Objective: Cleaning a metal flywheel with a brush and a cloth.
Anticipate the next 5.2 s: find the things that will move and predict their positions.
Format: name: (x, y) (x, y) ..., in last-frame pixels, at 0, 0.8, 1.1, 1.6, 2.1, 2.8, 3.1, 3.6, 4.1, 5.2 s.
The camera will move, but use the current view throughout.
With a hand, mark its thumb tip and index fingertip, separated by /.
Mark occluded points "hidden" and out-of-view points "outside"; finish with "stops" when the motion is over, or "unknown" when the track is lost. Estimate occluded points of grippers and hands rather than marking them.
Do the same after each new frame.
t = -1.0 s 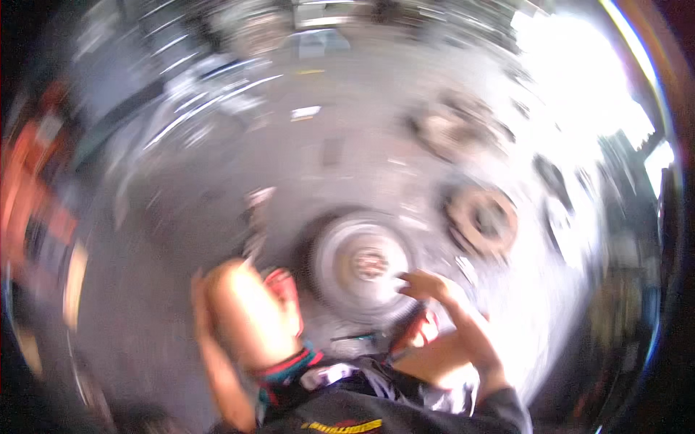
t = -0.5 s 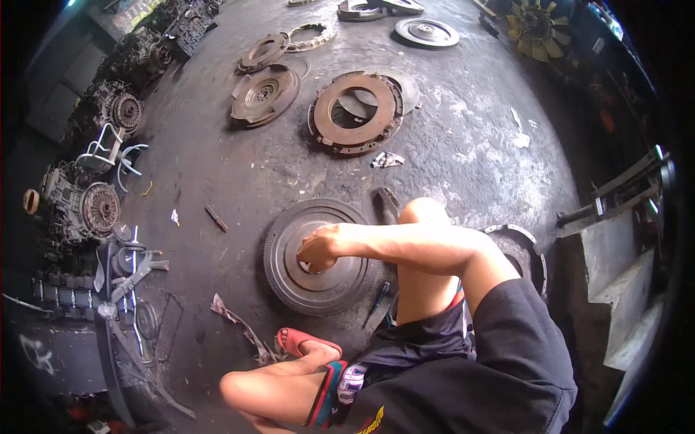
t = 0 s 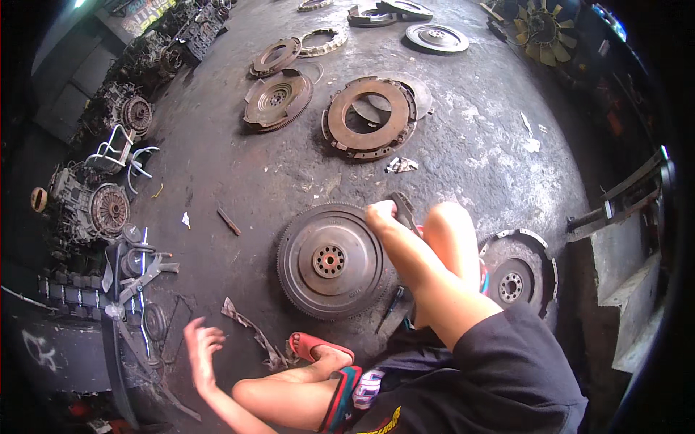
flat metal file: (403, 210) (435, 215) (495, 228) (546, 353) (559, 283) (476, 108) (437, 117) (210, 125) (243, 236) (232, 341)
left hand: (203, 334)/(202, 322) (301, 327)/(298, 325) (348, 365)/(348, 361) (230, 296)/(236, 305) (218, 142)/(227, 159) (499, 138)/(492, 193) (438, 149)/(452, 189) (204, 146)/(203, 155) (230, 261)/(221, 258) (223, 344)/(214, 350)
right hand: (374, 227)/(376, 223) (438, 227)/(444, 222) (507, 241)/(518, 239) (533, 387)/(534, 392) (544, 313)/(539, 326) (472, 161)/(478, 174) (435, 202)/(464, 204) outside outside outside

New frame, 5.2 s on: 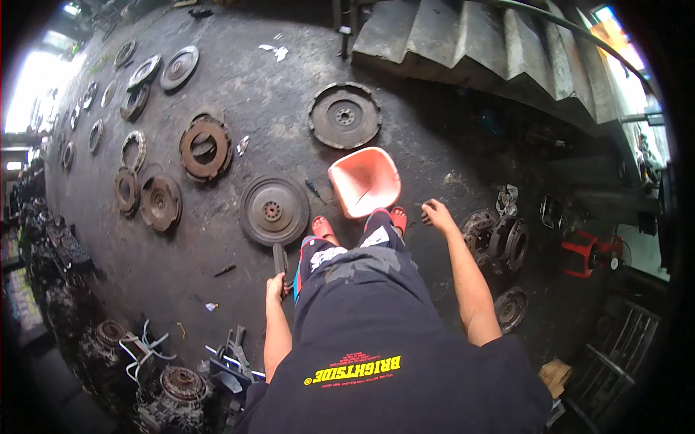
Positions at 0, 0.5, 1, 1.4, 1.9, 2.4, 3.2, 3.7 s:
flat metal file: (279, 261) (249, 286) (265, 273) (188, 192) (213, 145) (172, 93) (173, 30) (196, 2)
left hand: (282, 272)/(284, 280) (260, 292)/(260, 296) (271, 286)/(264, 290) (201, 202)/(199, 208) (214, 157)/(212, 164) (171, 102)/(170, 110) (187, 26)/(183, 39) (174, 21)/(175, 28)
right hand: (423, 206)/(424, 207) (399, 228)/(402, 230) (357, 185)/(361, 187) (338, 127)/(343, 129) (325, 85)/(329, 85) (285, 20)/(287, 23) (175, 22)/(185, 24) (198, 6)/(199, 8)

